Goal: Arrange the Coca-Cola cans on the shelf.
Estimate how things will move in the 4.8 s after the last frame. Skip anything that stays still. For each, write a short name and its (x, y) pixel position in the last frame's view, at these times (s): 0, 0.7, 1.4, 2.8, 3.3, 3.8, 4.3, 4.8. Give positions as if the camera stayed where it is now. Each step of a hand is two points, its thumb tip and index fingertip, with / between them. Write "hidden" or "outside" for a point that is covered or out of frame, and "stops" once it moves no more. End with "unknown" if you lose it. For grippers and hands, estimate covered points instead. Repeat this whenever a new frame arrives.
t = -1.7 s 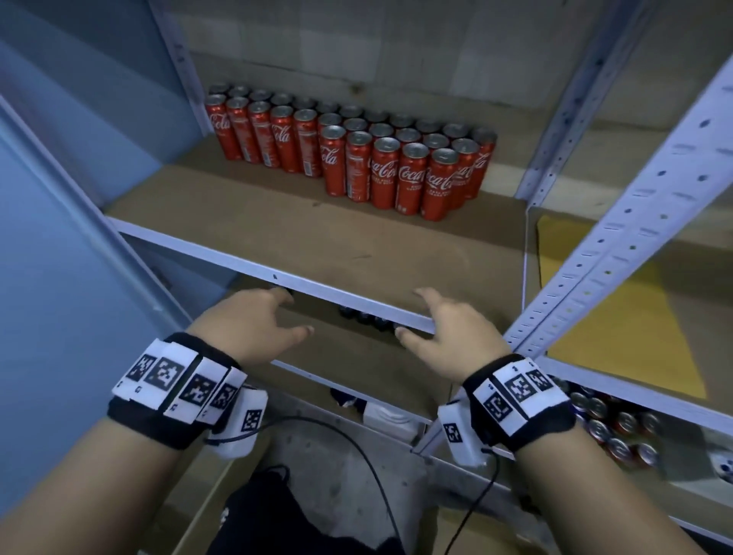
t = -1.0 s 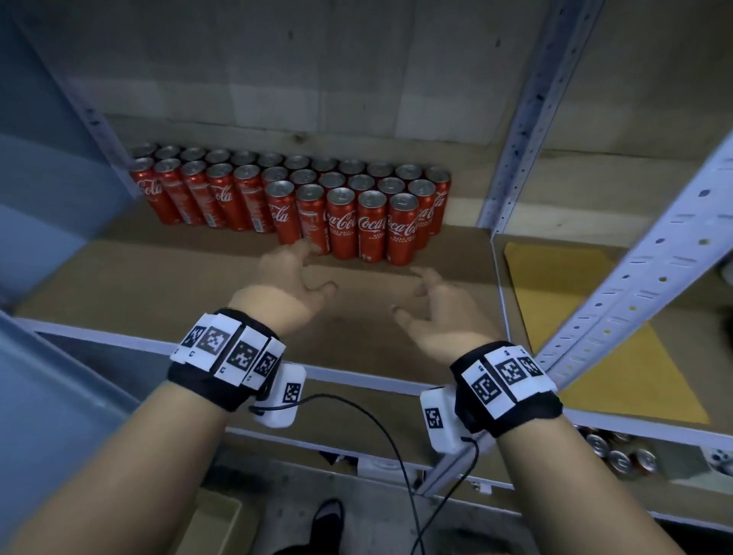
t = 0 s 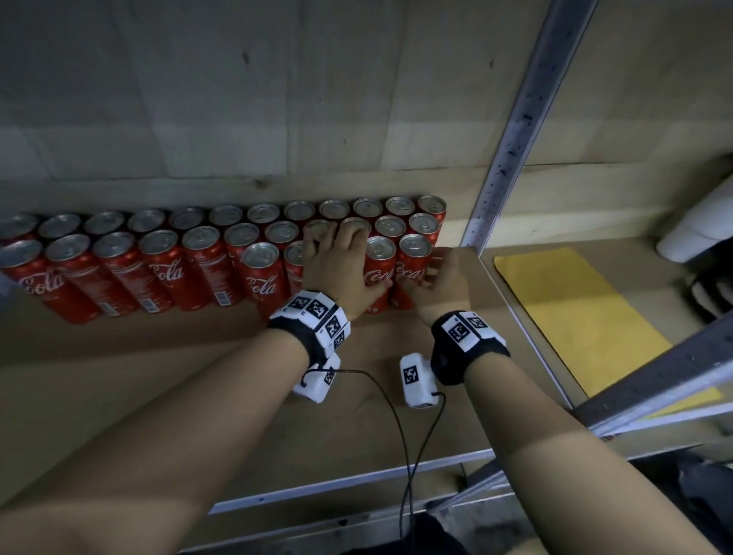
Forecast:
red Coca-Cola can: (410, 271) (427, 280) (496, 306) (479, 217) stops
red Coca-Cola can: (379, 272) (394, 279) (440, 306) (435, 297) (459, 278) (487, 242) (493, 235) (493, 235)
red Coca-Cola can: (424, 232) (424, 232) (424, 232) (424, 232) (424, 232) (424, 232) (424, 232) (418, 247)
left hand: (391, 282)/(365, 231) (402, 297)/(382, 250) (465, 319)/(439, 274) (440, 333)/(421, 288) (434, 284)/(431, 265) (440, 253)/(408, 213) (412, 257)/(392, 219) (362, 280)/(327, 243)
right hand: (397, 276)/(425, 258) (406, 280)/(431, 258) (481, 324)/(506, 296) (479, 250)/(486, 254) (455, 296)/(477, 268) (475, 254)/(502, 245) (437, 274)/(462, 251) (403, 260)/(430, 242)

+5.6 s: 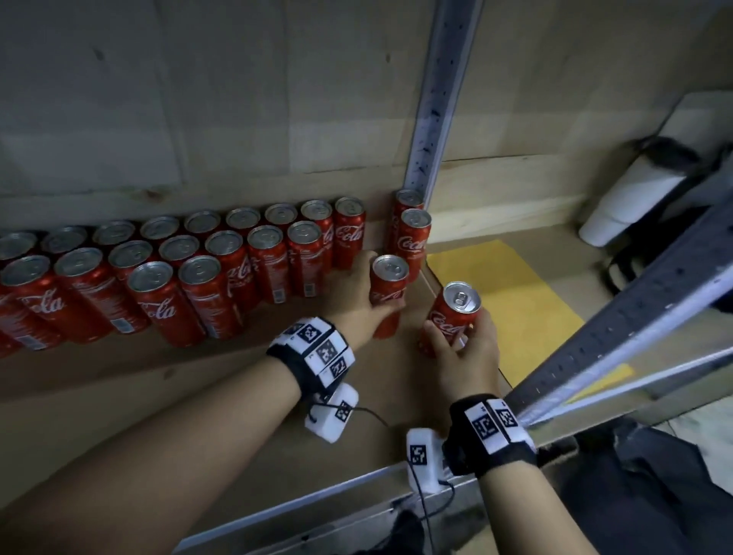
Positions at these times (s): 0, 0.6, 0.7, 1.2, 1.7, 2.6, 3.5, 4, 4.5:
red Coca-Cola can: (387, 294) (427, 265) (426, 265) (428, 258) stops
red Coca-Cola can: (450, 317) (459, 313) (458, 310) (454, 289) (448, 289) (450, 281) stops
red Coca-Cola can: (210, 296) (210, 296) (210, 296) (210, 296) (210, 296) (210, 296) (261, 321) (385, 320) (447, 318)
red Coca-Cola can: (307, 259) (307, 259) (307, 259) (307, 259) (307, 259) (302, 252) (351, 283) (462, 355) (465, 361)
left hand: (408, 305)/(382, 260) (436, 284)/(414, 245) (428, 289)/(408, 255) (434, 286)/(399, 246) (404, 306)/(389, 265) (190, 320)/(146, 264) (255, 357)/(251, 301) (394, 344)/(388, 292) (444, 343)/(444, 298)
right hand: (424, 324)/(456, 302) (435, 327)/(470, 297) (437, 326)/(470, 296) (432, 308)/(465, 281) (418, 327)/(460, 292) (270, 283)/(310, 249) (324, 291)/(350, 269) (441, 355)/(473, 331) (450, 372)/(494, 340)

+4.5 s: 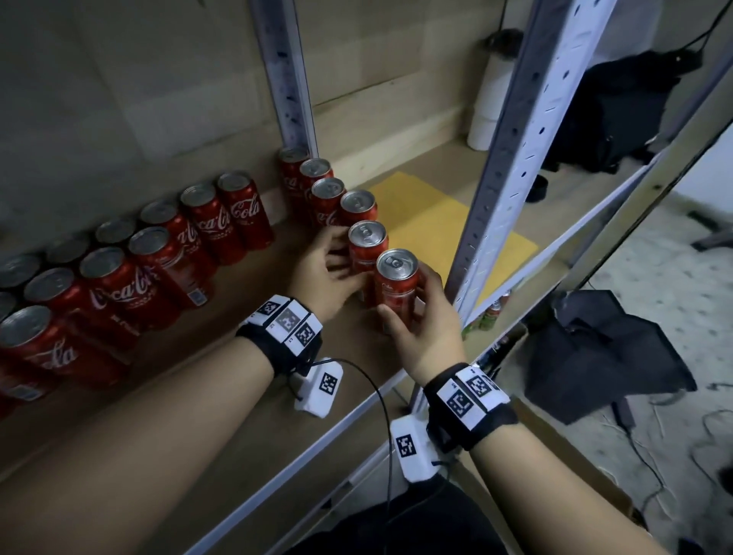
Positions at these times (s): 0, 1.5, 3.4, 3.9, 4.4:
red Coca-Cola can: (396, 288) (408, 265) stops
red Coca-Cola can: (245, 209) (245, 209) (301, 268) (301, 267) (293, 266)
red Coca-Cola can: (212, 223) (212, 223) (238, 222) (256, 210) (273, 198)
left hand: (370, 279)/(354, 237) (224, 367)/(200, 335) (223, 218)/(227, 192) unknown
right hand: (381, 301)/(409, 258) (326, 369)/(324, 328) (289, 272)/(300, 238) (291, 271)/(298, 234) (284, 268)/(289, 234)

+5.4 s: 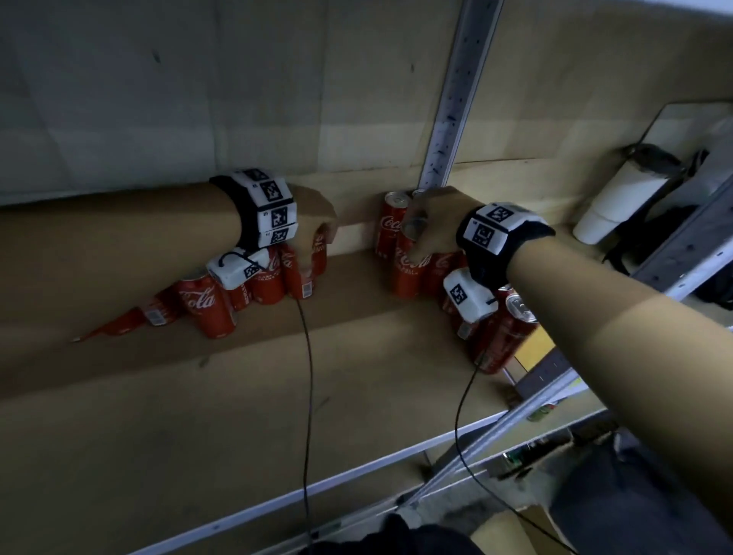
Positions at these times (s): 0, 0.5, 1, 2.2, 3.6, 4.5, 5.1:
red Coca-Cola can: (410, 256) (397, 242) (401, 244) (408, 233) stops
red Coca-Cola can: (207, 304) (207, 304) (207, 304) (203, 293) (412, 276) (416, 265) (417, 261)
red Coca-Cola can: (299, 272) (299, 272) (299, 272) (299, 257) (458, 352) (445, 341) (434, 296)
left hand: (310, 274)/(327, 235) (290, 260)/(319, 232) (301, 244)/(311, 225) (233, 299)/(189, 287) (439, 286)/(402, 258) (412, 289)/(403, 257) (411, 292)/(402, 259)
right hand: (408, 254)/(415, 230) (402, 237)/(408, 203) (402, 227)/(412, 192) (280, 271)/(311, 250) (426, 365)/(444, 334) (420, 368)/(455, 336) (418, 321)/(447, 306)

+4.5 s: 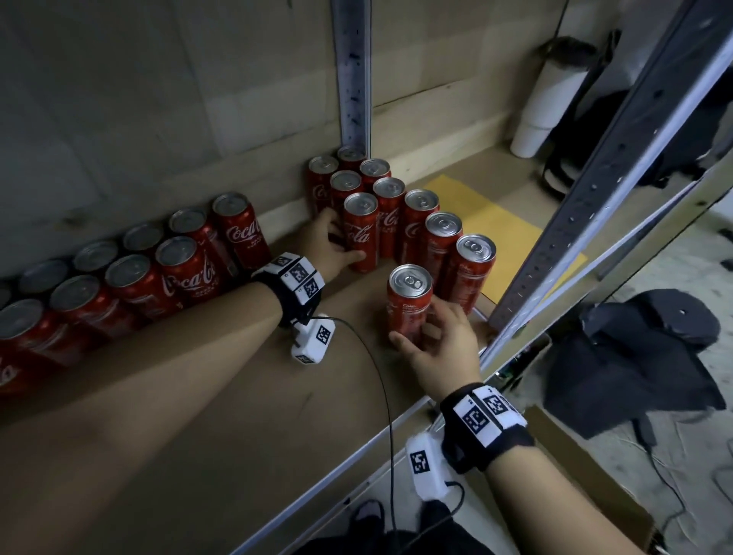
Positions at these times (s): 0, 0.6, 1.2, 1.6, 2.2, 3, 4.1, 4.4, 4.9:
red Coca-Cola can: (409, 304) (386, 261) (386, 254) (394, 243) stops
red Coca-Cola can: (189, 271) (189, 271) (189, 271) (189, 271) (189, 271) (201, 282) (249, 303) (307, 288) (345, 288)
red Coca-Cola can: (242, 231) (242, 231) (242, 231) (242, 231) (242, 231) (238, 234) (324, 289) (399, 303) (420, 304)
left hand: (365, 257)/(346, 227) (364, 260)/(346, 229) (379, 286)/(353, 232) (386, 277)/(355, 229) (303, 297)/(291, 276) (193, 284)/(208, 260) (240, 300)/(234, 269) (315, 281)/(298, 249) (360, 307)/(338, 263)
right hand: (392, 337)/(419, 293) (379, 288)/(404, 265) (387, 288)/(406, 271) (379, 311)/(388, 291) (320, 299)/(325, 274) (236, 248)/(250, 209) (297, 283)/(316, 245) (372, 302)/(396, 272) (402, 330)/(430, 291)

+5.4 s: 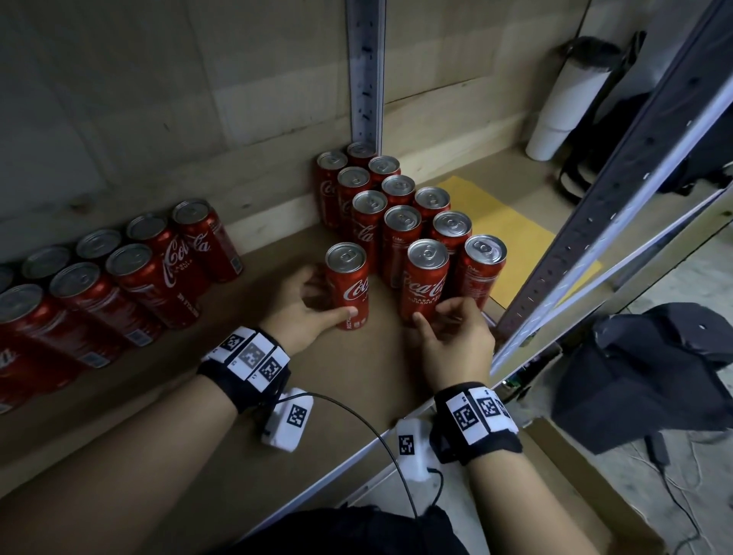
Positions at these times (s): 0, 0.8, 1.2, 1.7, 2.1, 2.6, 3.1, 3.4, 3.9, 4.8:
red Coca-Cola can: (348, 285) (319, 251) (310, 209) (307, 197) stops
red Coca-Cola can: (152, 285) (152, 285) (152, 285) (152, 285) (152, 285) (152, 285) (157, 280) (164, 280) (235, 272) (329, 217)
red Coca-Cola can: (207, 240) (207, 240) (207, 240) (207, 240) (207, 240) (207, 240) (204, 239) (218, 240) (298, 255) (383, 310)
left hand: (352, 312)/(329, 275) (331, 269)/(309, 244) (326, 226)/(301, 214) (332, 230)/(313, 221) (270, 335)/(235, 315) (191, 303)/(170, 309) (201, 285)/(159, 297) (196, 286)/(157, 291) (266, 279)/(234, 268) (342, 239)/(314, 235)
right hand: (419, 316)/(440, 313) (366, 332)/(367, 301) (364, 338)/(355, 342) (380, 348)/(359, 335) (337, 333)/(328, 310) (216, 254)/(230, 228) (201, 248)/(216, 223) (178, 249)/(222, 230) (268, 261)/(294, 229) (360, 328)/(381, 287)

